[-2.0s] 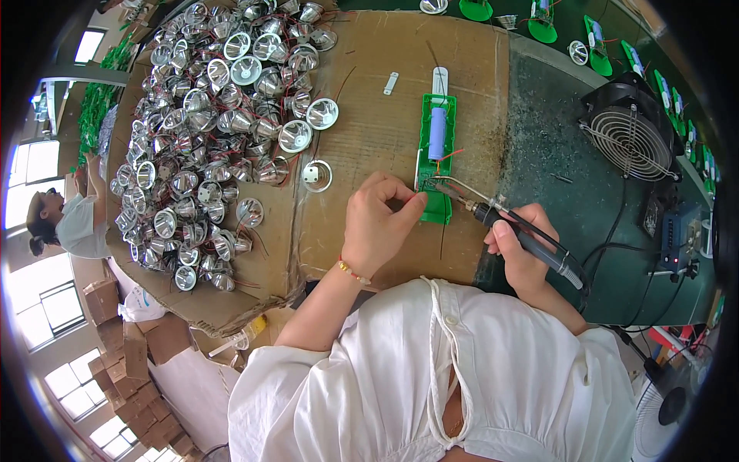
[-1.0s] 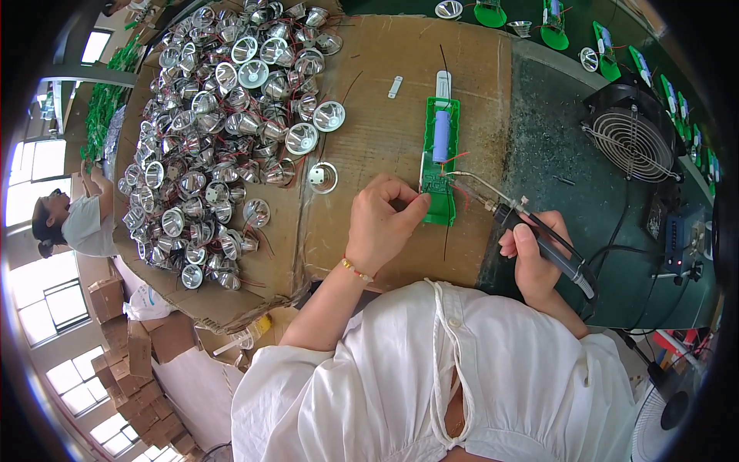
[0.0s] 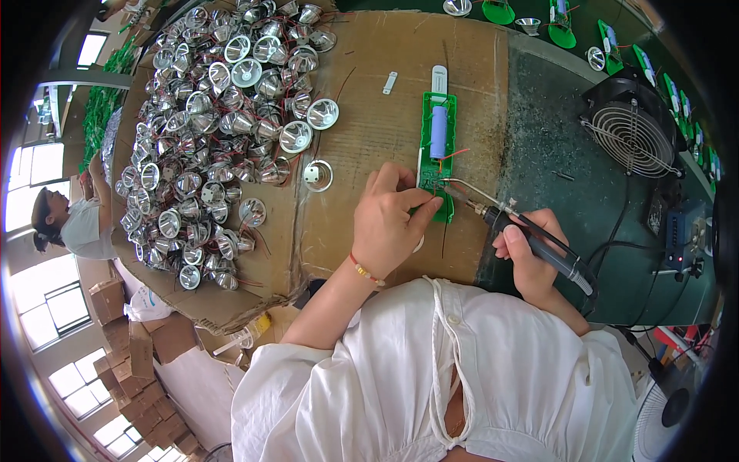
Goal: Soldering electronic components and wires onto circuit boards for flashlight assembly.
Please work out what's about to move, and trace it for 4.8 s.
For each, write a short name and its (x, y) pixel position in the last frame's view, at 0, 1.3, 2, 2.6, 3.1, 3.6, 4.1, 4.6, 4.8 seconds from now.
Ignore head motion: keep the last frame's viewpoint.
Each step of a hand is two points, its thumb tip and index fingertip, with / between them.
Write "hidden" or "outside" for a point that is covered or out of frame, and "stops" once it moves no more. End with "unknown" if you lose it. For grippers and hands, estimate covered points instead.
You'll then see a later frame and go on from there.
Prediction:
soldering iron with solder feeder: (529, 238) (563, 225) (565, 221) (566, 220) (557, 231) (520, 234) (531, 234) (543, 234) (544, 231)
green flashlight housing with battery: (436, 157) (428, 160) (401, 171) (434, 148) stops
silver reflector cup with wires: (416, 243) (395, 221) stops
left hand: (433, 201)/(429, 197) (456, 118)/(417, 88) (419, 129)/(390, 109) (398, 94)/(381, 81) (403, 184)/(399, 179) (415, 183)/(413, 177) stops
right hand: (508, 225)/(512, 221) (552, 203)/(550, 201) (553, 200)/(549, 199) (555, 201)/(552, 201) (541, 216)/(544, 212) (498, 222)/(504, 215) (509, 221)/(516, 213) (524, 218)/(529, 213) (530, 214)/(533, 210)

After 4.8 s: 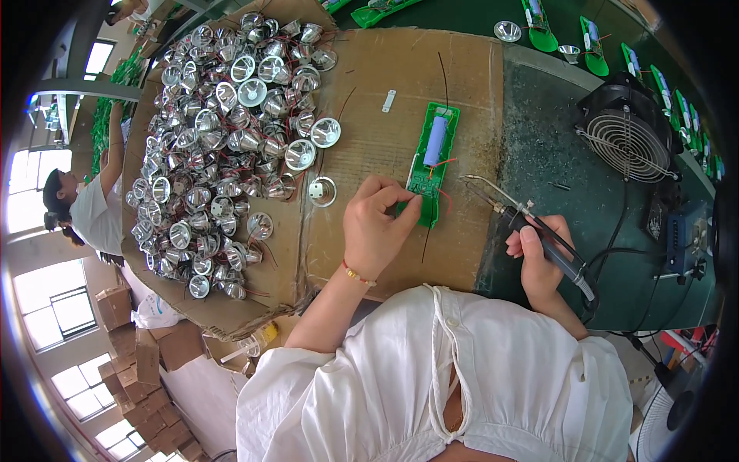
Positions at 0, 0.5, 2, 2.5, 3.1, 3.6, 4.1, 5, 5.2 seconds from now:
soldering iron with solder feeder: (540, 241) (556, 244) (564, 235) (560, 233) (565, 229) (566, 223) (556, 230) (524, 217) (523, 217)
green flashlight housing with battery: (432, 164) (432, 164) (463, 124) (507, 3) stops
green flashlight housing with battery: (385, 9) (385, 9) (385, 9) (422, 1) (432, 10) (435, 136) stops
silver reflector cup with wires: (326, 132) (326, 132) (326, 132) hidden hidden hidden (377, 223) (404, 208) (406, 209)
left hand: (414, 197)/(410, 193) (390, 100)/(380, 85) (447, 180)/(430, 114) (389, 11)/outside (428, 44)/(407, 34) (376, 119)/(354, 105) (387, 177)/(382, 178) (411, 167)/(403, 174) (414, 170)/(406, 175)
right hand: (525, 225)/(530, 221) (539, 226)/(542, 222) (551, 220)/(553, 219) (540, 211)/(543, 211) (548, 206)/(549, 207) (555, 202)/(554, 204) (543, 211)/(544, 210) (498, 200)/(506, 199) (497, 198)/(506, 198)

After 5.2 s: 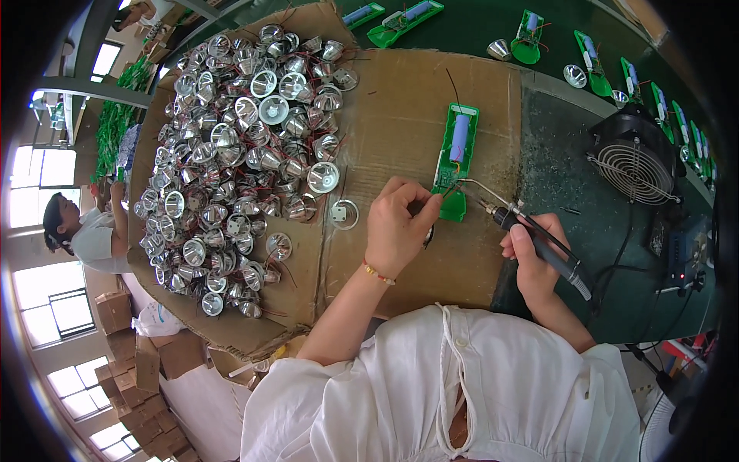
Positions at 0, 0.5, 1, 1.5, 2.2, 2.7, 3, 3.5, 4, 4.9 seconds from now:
soldering iron with solder feeder: (537, 243) (539, 243) (536, 237) (535, 233) (538, 239) (556, 244) (577, 259) (566, 256) (570, 251) (551, 263)
green flashlight housing with battery: (404, 22) (404, 22) (404, 22) (404, 22) (404, 22) (404, 22) (404, 22) (404, 22) (438, 139) (437, 169)
silver reflector cup with wires: (426, 234) (428, 235) (430, 237) (430, 236) (431, 235) (433, 231) (442, 234) (484, 52) stops
left hand: (435, 197)/(426, 200) (434, 196)/(425, 199) (433, 196)/(427, 199) (434, 202)/(429, 202) (434, 206)/(430, 206) (432, 203)/(427, 203) (433, 203)/(424, 210) (436, 35)/(414, 19) (443, 178)/(411, 157) (361, 173)/(364, 169)
right hand: (514, 226)/(521, 225) (518, 225)/(523, 226) (516, 219)/(520, 219) (509, 213)/(512, 214) (516, 216)/(517, 221) (537, 222)/(537, 225) (564, 236)/(564, 236) (551, 238)/(557, 237) (557, 232)/(559, 232) (527, 246)/(536, 238)

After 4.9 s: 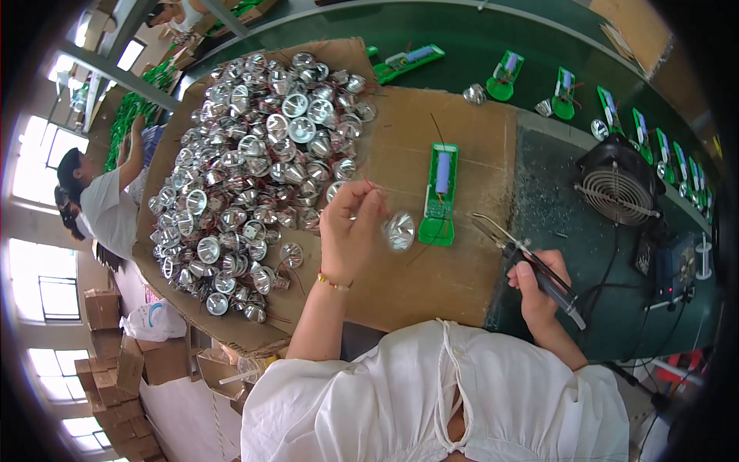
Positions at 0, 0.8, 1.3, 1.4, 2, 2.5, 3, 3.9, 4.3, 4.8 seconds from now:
soldering iron with solder feeder: (540, 277) (514, 265) (529, 270) (532, 272) (521, 265) (514, 252) (534, 264) (547, 264) (540, 268) (548, 258)
green flashlight housing with battery: (440, 194) (440, 194) (440, 194) (440, 194) (440, 194) (440, 194) (440, 194) (471, 126) (499, 76) (499, 76)
green flashlight housing with battery: (406, 62) (406, 62) (406, 62) (406, 62) (406, 62) (406, 62) (406, 62) (406, 62) (445, 64) (442, 199)
silver reflector cup with wires: (398, 231) hidden hidden hidden hidden hidden hidden (435, 171) (458, 82) (458, 82)
left hand: (375, 193)/(377, 191) (424, 226)/(419, 228) (424, 228)/(415, 228) (422, 235)/(415, 219) (423, 224)/(414, 228) (424, 218)/(414, 225) (424, 218)/(414, 224) (443, 145)/(436, 147) (420, 82)/(410, 71) (436, 234)/(405, 208)
right hand: (518, 262)/(526, 256) (488, 251)/(497, 252) (508, 255)/(513, 253) (513, 255)/(517, 253) (500, 251)/(505, 248) (492, 237)/(494, 238) (518, 248)/(519, 247) (529, 249)/(531, 247) (522, 249)/(525, 248) (537, 241)/(536, 240)

